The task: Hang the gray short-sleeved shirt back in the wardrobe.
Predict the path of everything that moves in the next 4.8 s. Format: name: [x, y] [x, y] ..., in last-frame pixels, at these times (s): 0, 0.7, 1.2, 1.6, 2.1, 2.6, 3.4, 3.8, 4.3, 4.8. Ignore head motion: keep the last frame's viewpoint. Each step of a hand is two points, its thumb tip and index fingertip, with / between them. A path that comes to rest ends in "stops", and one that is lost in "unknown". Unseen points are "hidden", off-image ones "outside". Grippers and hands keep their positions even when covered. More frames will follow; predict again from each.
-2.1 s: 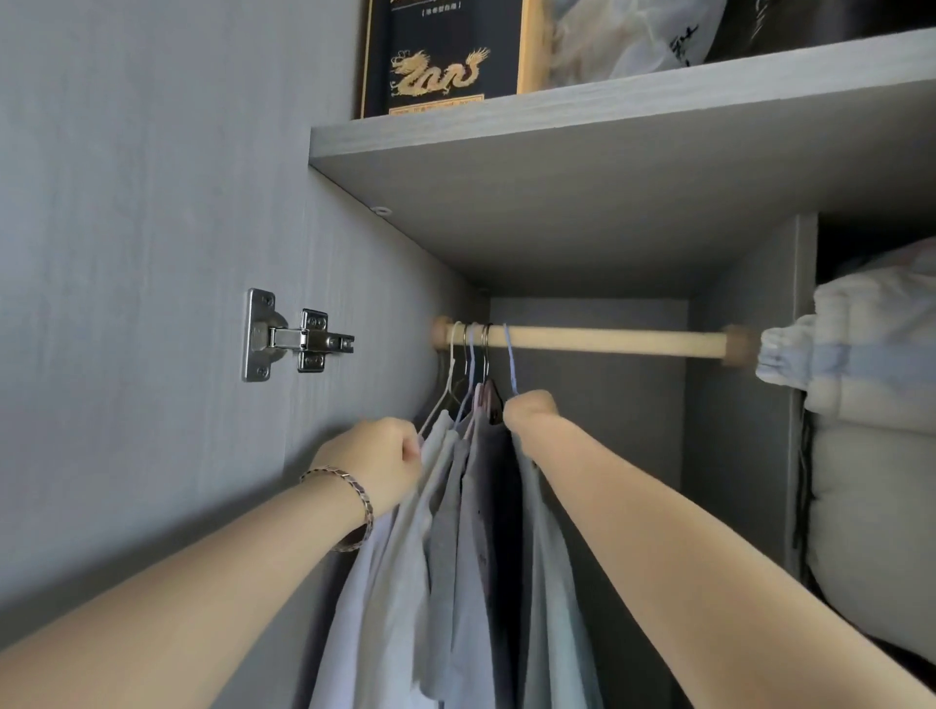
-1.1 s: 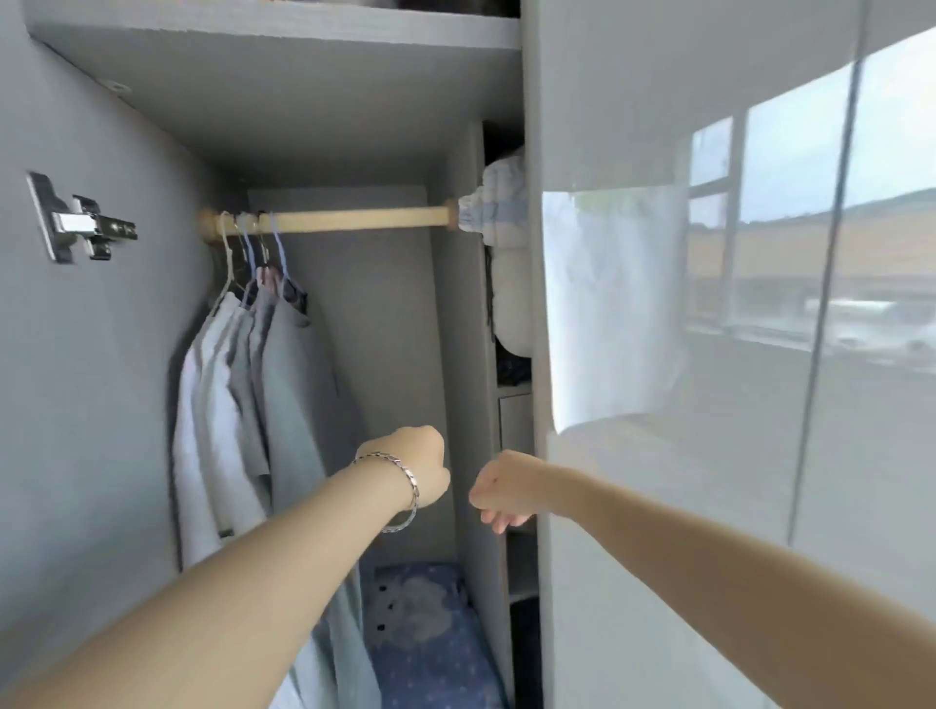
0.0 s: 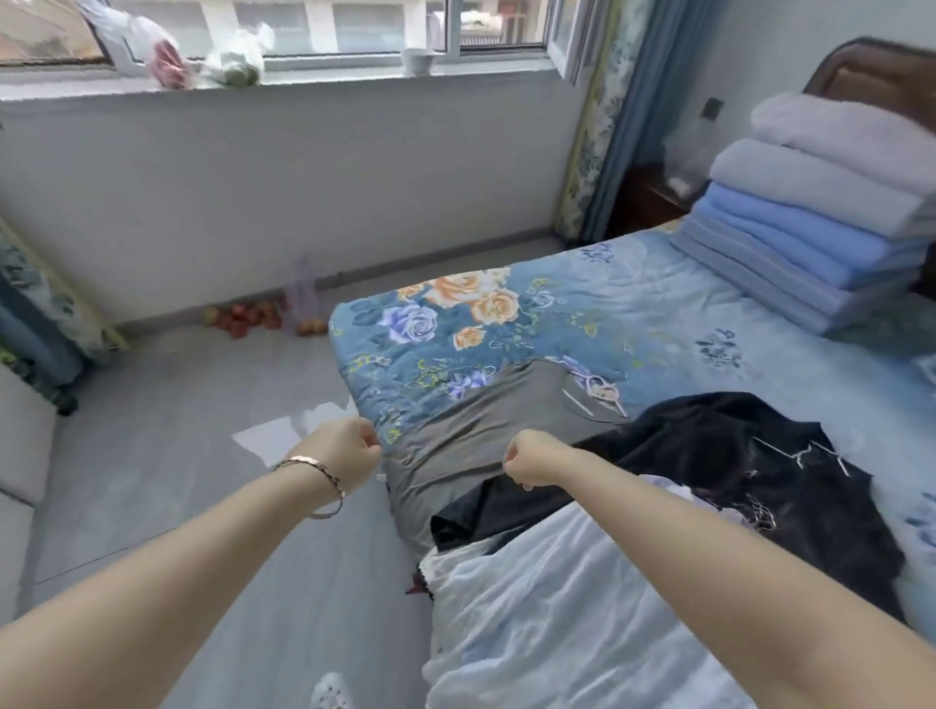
gray short-sleeved shirt on pink heart hanger: [475, 446] [475, 446] [517, 460] [527, 442] [491, 355] [351, 322] outside hidden hidden hidden
left hand: [369, 446]/[376, 460] [508, 350]/[506, 357] [524, 362]/[524, 370] [504, 356]/[504, 362] [452, 297]/[452, 300] [212, 251]/[220, 262] unknown
right hand: [516, 466]/[515, 487] [608, 412]/[605, 412] [605, 410]/[626, 401] [587, 357]/[583, 362] [507, 245]/[499, 248] [295, 156]/[286, 168] unknown

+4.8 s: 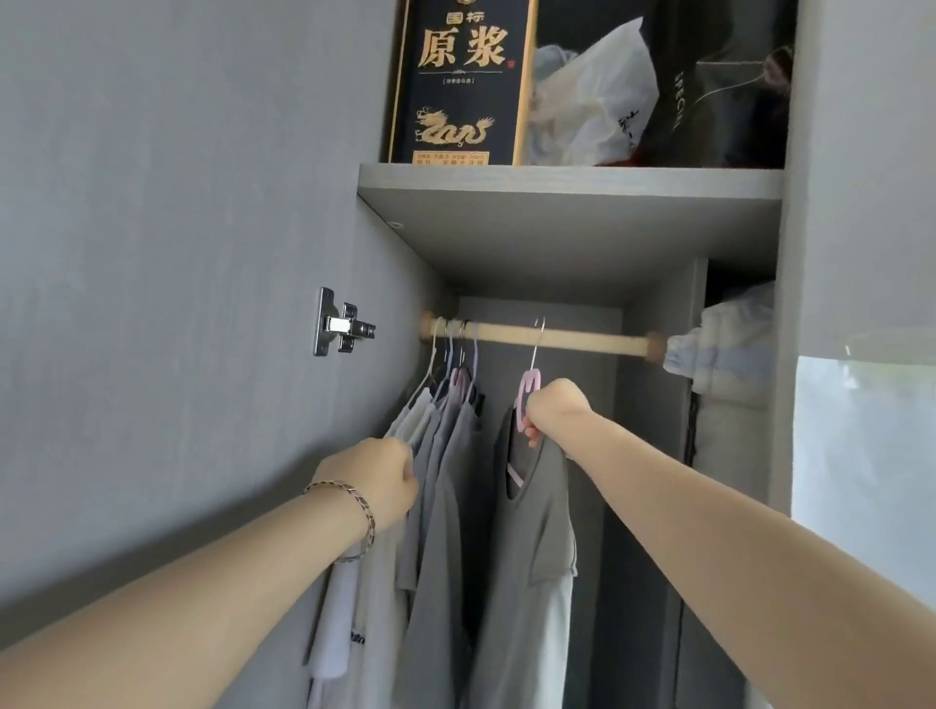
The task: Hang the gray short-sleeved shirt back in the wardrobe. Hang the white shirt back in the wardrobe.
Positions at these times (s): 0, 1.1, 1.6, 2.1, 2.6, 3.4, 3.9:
gray short-sleeved shirt on pink heart hanger: [526, 570] [467, 611] stops
left hand: [398, 467]/[403, 487] [594, 703]/outside unknown
right hand: [532, 414]/[536, 416] outside unknown

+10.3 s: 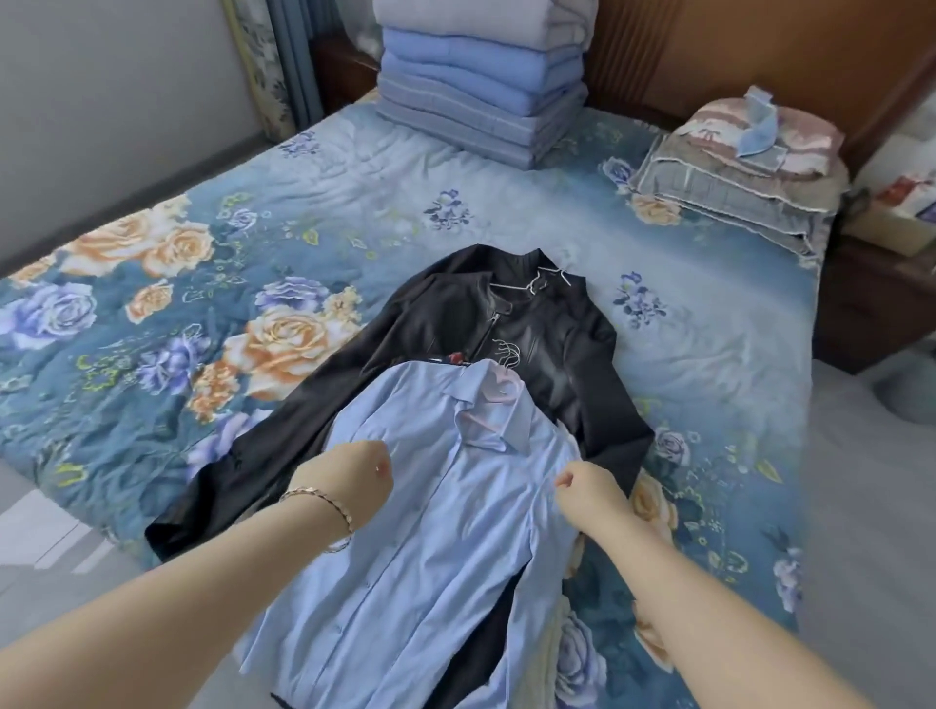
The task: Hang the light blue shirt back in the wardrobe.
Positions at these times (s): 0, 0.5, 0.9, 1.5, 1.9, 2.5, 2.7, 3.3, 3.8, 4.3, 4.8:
light blue collared shirt on pink hanger: [417, 541] [445, 535] [445, 524] [399, 521] outside hidden hidden hidden hidden hidden hidden
left hand: [371, 459]/[380, 476] [410, 412]/[418, 417] [383, 405]/[392, 411] [235, 454]/[254, 460] unknown
right hand: [573, 491]/[565, 506] [526, 413]/[537, 409] [513, 399]/[512, 399] [396, 393]/[430, 402] unknown

